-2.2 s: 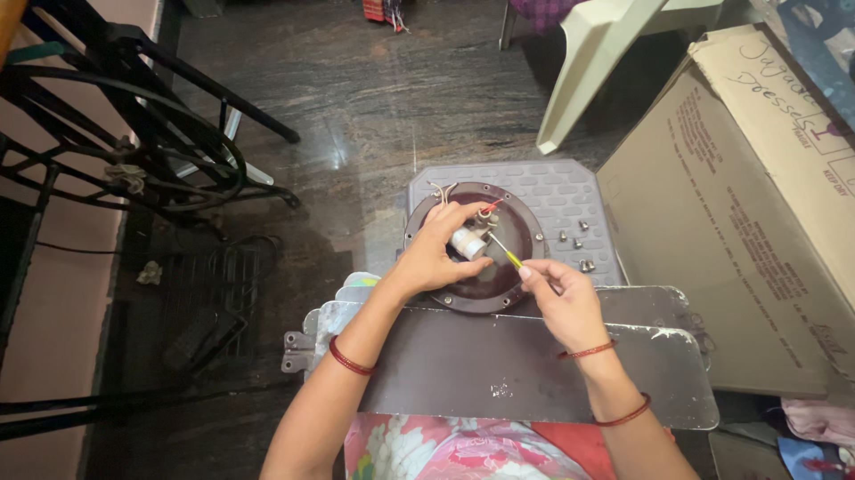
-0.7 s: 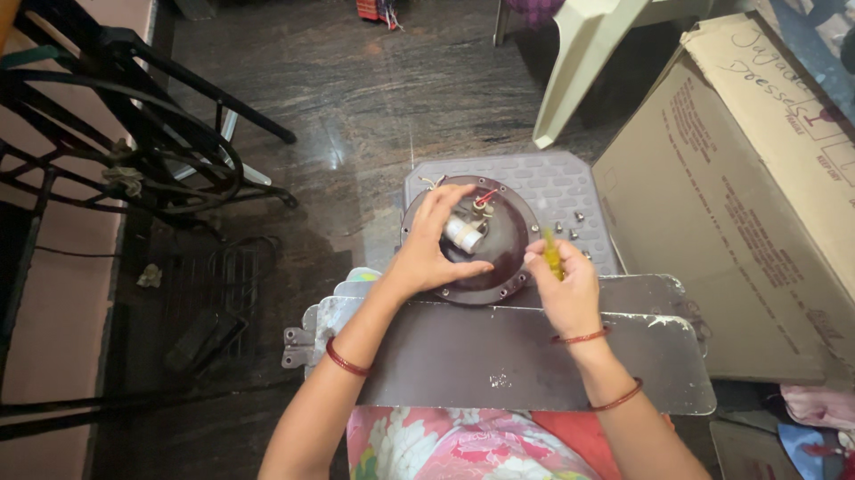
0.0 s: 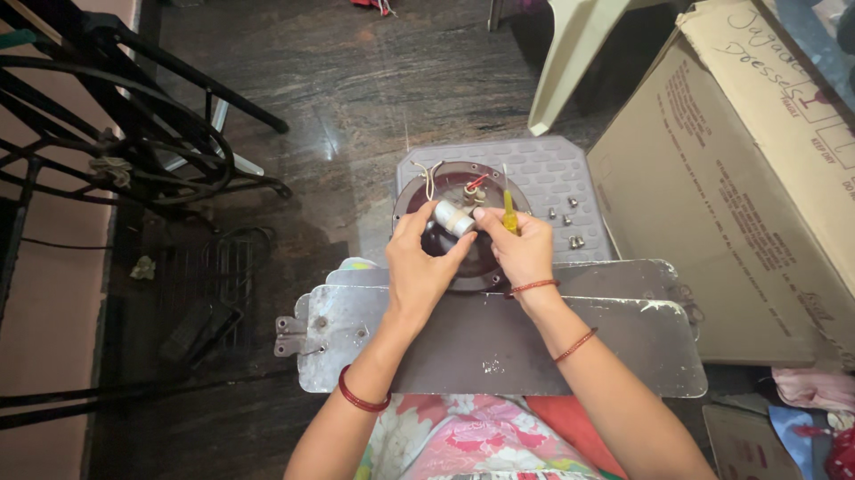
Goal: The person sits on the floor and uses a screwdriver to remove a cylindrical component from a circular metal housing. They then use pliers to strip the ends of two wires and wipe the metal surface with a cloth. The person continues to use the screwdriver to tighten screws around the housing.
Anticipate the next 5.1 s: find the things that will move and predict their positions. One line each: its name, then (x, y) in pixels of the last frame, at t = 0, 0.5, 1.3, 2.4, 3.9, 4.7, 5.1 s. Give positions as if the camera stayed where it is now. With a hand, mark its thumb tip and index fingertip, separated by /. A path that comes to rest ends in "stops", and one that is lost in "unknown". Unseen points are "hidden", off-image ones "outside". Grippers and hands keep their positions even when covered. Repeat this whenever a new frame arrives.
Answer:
right hand: (481, 212)/(478, 216) (481, 215)/(481, 216) (481, 212)/(481, 214) (480, 213)/(482, 215) (484, 220)/(487, 213) (483, 217)/(486, 214) (494, 223)/(498, 218)

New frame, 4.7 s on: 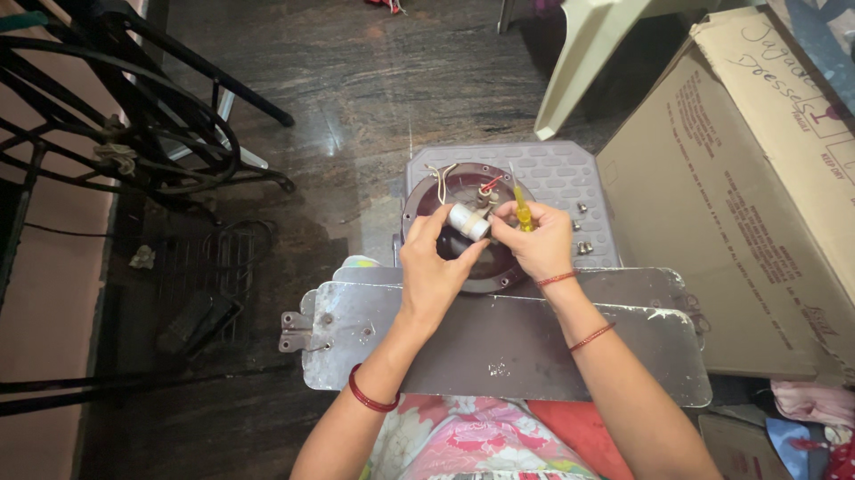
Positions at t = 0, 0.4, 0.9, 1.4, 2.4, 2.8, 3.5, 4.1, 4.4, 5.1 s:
yellow-handled screwdriver: (522, 211) (535, 215) (566, 226) (623, 213) (594, 214) (566, 177) (535, 232) (498, 231) (507, 218) (508, 220)
white cylindrical capacitor with wires: (469, 221) (474, 225) (484, 237) (532, 275) (527, 344) (511, 340) (493, 339) (452, 329) (448, 316) hidden
small metal screw: hidden (496, 224) (525, 229) (580, 220) (559, 237) (554, 199) hidden hidden hidden hidden
left hand: (483, 243)/(451, 205) (486, 246)/(457, 208) (500, 258)/(465, 220) (542, 292)/(510, 256) (529, 358)/(501, 328) (516, 355)/(489, 321) (505, 363)/(479, 318) (460, 264)/(472, 257) (462, 236)/(481, 246) (465, 238)/(466, 231)
right hand: (493, 218)/(496, 214) (504, 224)/(508, 219) (531, 236)/(534, 229) (594, 219)/(588, 221) (569, 229)/(565, 229) (556, 192)/(564, 188) (515, 243)/(507, 234) (481, 243)/(481, 232) (484, 232)/(480, 225) (486, 232)/(481, 236)

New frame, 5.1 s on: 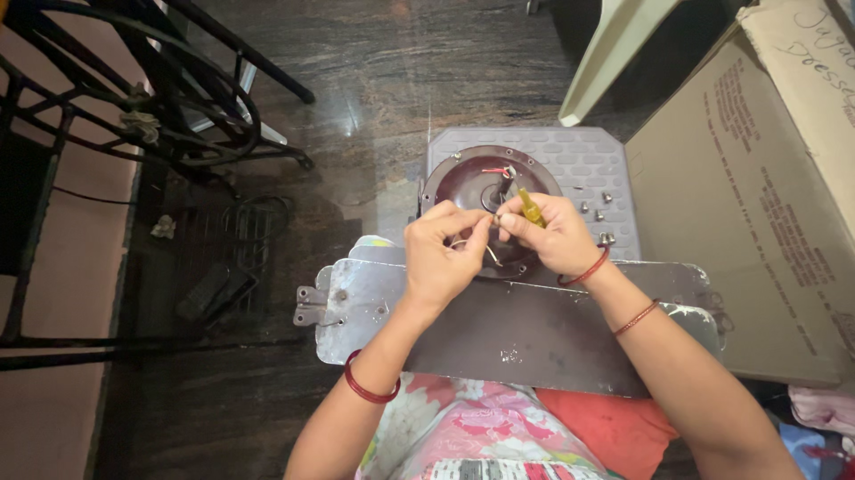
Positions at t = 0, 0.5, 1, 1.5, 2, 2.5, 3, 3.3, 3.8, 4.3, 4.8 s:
yellow-handled screwdriver: (529, 208) (528, 205) (530, 198) (534, 197) (529, 207) (528, 235) (525, 244) (539, 227) (535, 228) (528, 240) (541, 227)
white cylindrical capacitor with wires: hidden hidden (460, 285) (454, 272) (519, 293) (473, 275) (502, 275) (503, 282) (507, 283) stops
left hand: (485, 223)/(487, 215) (481, 238)/(490, 226) (492, 219)/(505, 208) (498, 219)/(506, 208) (488, 216)/(504, 201) (492, 212)/(497, 205) (497, 215)/(501, 226) (494, 218)/(493, 204) (488, 223)/(499, 210) (494, 212)/(500, 226) (497, 213)/(499, 201)
right hand: (506, 218)/(500, 223) (509, 224)/(506, 229) (513, 214)/(512, 223) (517, 213)/(512, 217) (511, 222)/(505, 219) (517, 230)/(512, 211) (522, 227)/(514, 205) (516, 224)/(514, 207) (517, 224)/(513, 208) (527, 230)/(514, 208) (514, 223)/(514, 215)

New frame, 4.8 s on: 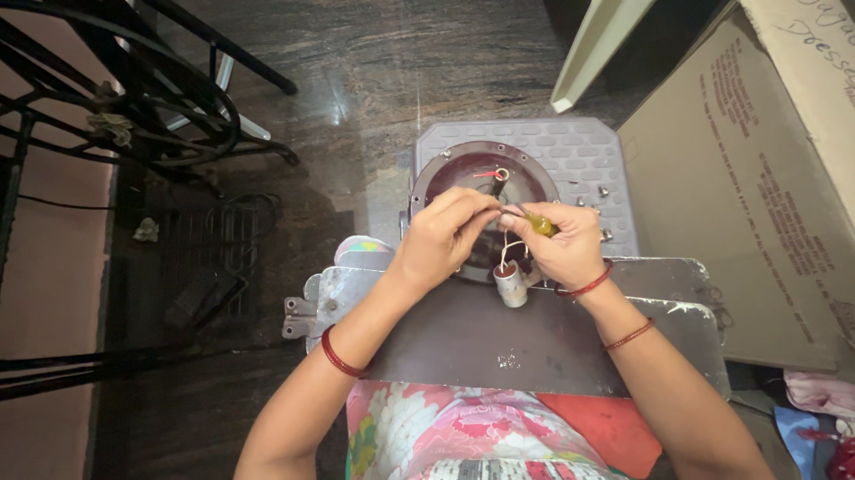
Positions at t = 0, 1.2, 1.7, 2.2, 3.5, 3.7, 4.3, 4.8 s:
yellow-handled screwdriver: (537, 223) (548, 206) (537, 196) (536, 196) (544, 220) (539, 217) (548, 216) (542, 212)
white cylindrical capacitor with wires: (510, 284) (517, 285) (518, 290) (520, 291) (532, 282) (528, 285) (521, 290) (514, 287)
left hand: (491, 212)/(493, 199) (485, 214)/(487, 203) (478, 223)/(495, 205) (488, 214)/(493, 208) (484, 220)/(490, 212) (475, 235)/(493, 220) (493, 225)/(492, 212) (493, 222)/(497, 219)

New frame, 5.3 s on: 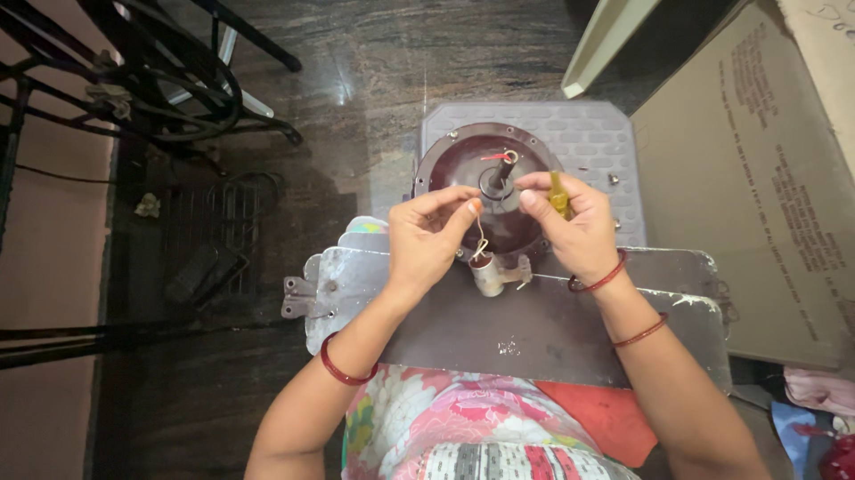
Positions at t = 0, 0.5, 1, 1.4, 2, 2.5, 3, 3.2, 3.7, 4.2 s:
yellow-handled screwdriver: (557, 196) (547, 193) (568, 223) (565, 261) (543, 264) (535, 264) (535, 251) (549, 253) (600, 251) (617, 187)
white cylindrical capacitor with wires: (486, 275) (458, 277) (498, 270) (497, 284) (493, 278) (493, 268) (477, 266) (488, 265) (534, 272) (577, 221)
left hand: (476, 206)/(478, 193) (492, 204)/(501, 195) (506, 196)/(515, 179) (511, 183)/(522, 177) (489, 157)/(491, 178) (481, 157)/(483, 173) (480, 138)/(480, 155) (475, 134)/(474, 150) (463, 122)/(470, 144) (449, 162)/(461, 141)
right hand: (528, 196)/(523, 188) (515, 193)/(514, 193) (531, 215)/(533, 192) (512, 266)/(518, 251) (497, 280)/(506, 242) (487, 287)/(500, 238) (482, 270)/(494, 227) (497, 274)/(504, 233) (550, 258)/(543, 235) (581, 200)/(593, 202)

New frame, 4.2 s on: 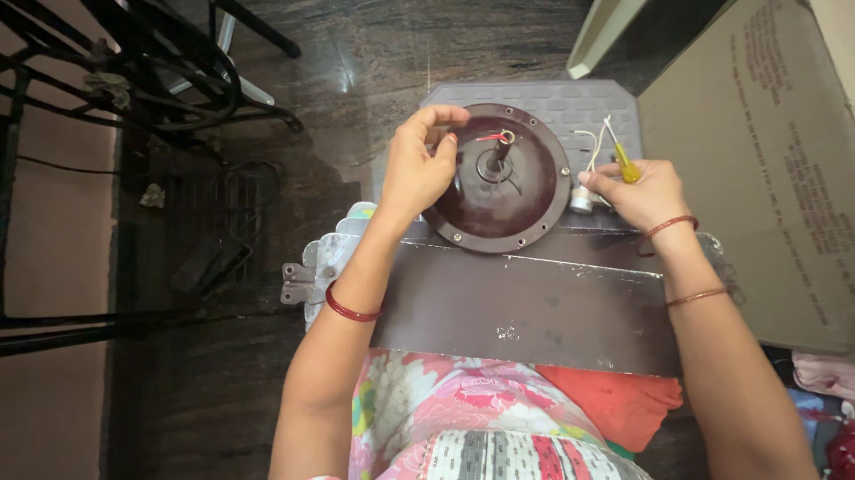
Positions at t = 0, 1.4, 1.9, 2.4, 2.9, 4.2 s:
yellow-handled screwdriver: (624, 163) (572, 151) (552, 172) (538, 182) (554, 194) (543, 169)
white cylindrical capacitor with wires: (583, 197) hidden hidden (584, 168) stops
left hand: (452, 136)/(464, 114) (500, 153)/(498, 142) (478, 162)/(488, 137) (502, 142)/(497, 137) (486, 198)/(488, 193) (510, 230)/(511, 212)
right hand: (587, 176)/(599, 179) (540, 157)/(537, 145) (520, 177)/(521, 162) (512, 188)/(512, 177) (526, 201)/(520, 188) (510, 175)/(509, 175)

